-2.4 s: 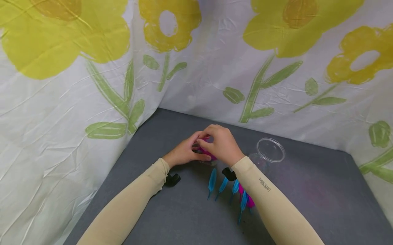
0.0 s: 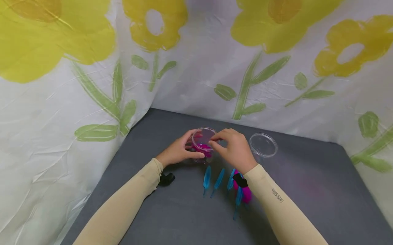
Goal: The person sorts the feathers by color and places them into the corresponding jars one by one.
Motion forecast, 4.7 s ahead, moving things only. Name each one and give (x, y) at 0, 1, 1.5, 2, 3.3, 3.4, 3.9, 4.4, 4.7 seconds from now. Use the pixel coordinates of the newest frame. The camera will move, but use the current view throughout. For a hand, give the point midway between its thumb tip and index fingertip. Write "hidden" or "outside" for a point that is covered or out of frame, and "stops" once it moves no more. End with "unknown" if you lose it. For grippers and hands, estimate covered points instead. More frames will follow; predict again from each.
magenta feather: (247, 195) (247, 195) (249, 183) (252, 176) (223, 140) (221, 137) (212, 141) (212, 147) hidden
left hand: (198, 141) (208, 141) stops
right hand: (207, 143) (246, 193) (244, 198) (245, 191) (221, 140) (218, 139) (211, 141) (213, 140) (218, 145)

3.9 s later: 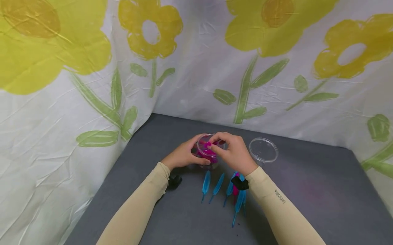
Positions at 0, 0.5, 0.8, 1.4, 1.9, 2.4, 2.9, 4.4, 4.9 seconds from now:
magenta feather: (236, 188) (236, 188) (236, 188) (236, 188) (236, 188) (237, 180) (243, 177) hidden (233, 185)
right hand: (207, 145) (209, 145) (214, 149) (231, 177) (231, 196) (230, 199) (229, 198) (230, 197) (225, 188)

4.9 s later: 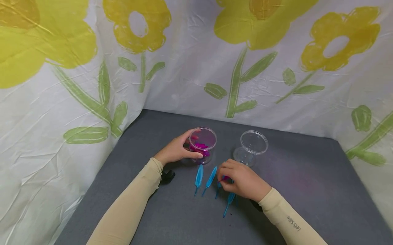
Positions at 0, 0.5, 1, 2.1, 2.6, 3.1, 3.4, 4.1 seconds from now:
magenta feather: (225, 178) (223, 164) hidden (199, 137) (199, 145) hidden hidden hidden
right hand: (217, 181) (210, 165) (207, 146) (193, 136) (196, 138) (208, 141) (227, 142) (262, 140)

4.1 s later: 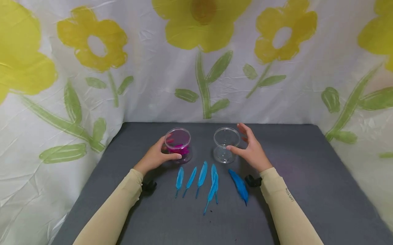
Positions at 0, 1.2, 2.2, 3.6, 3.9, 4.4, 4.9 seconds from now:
light blue feather: (179, 180) (179, 180) (178, 174) (204, 141) (212, 135) (221, 136) (221, 140)
left hand: (173, 144) (173, 185) (178, 191) (204, 135) (213, 126) (222, 126) (221, 130)
right hand: (231, 135) (224, 139) stops

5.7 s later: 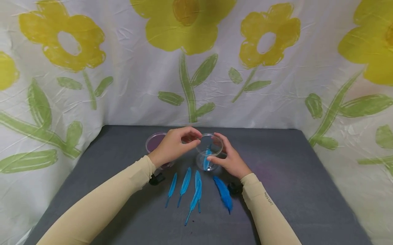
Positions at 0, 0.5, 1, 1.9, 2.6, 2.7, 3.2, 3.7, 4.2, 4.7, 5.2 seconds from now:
slim light blue feather: (172, 187) (172, 187) (172, 187) (173, 183) (170, 181) (167, 178) (164, 176) (167, 172) (170, 167) (173, 162) (185, 153)
left hand: (197, 140) (189, 150) (173, 177) (166, 198) (166, 197) (166, 196) (168, 197) (169, 196) (171, 189) (177, 164) (187, 146)

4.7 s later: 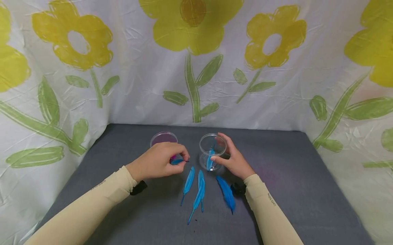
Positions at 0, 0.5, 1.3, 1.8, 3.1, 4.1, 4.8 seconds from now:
slim light blue feather: (177, 161) (189, 152) (207, 138) (209, 142) (211, 154) stops
left hand: (181, 163) (191, 145) (206, 129) (208, 133) (200, 138) (192, 162) (183, 186)

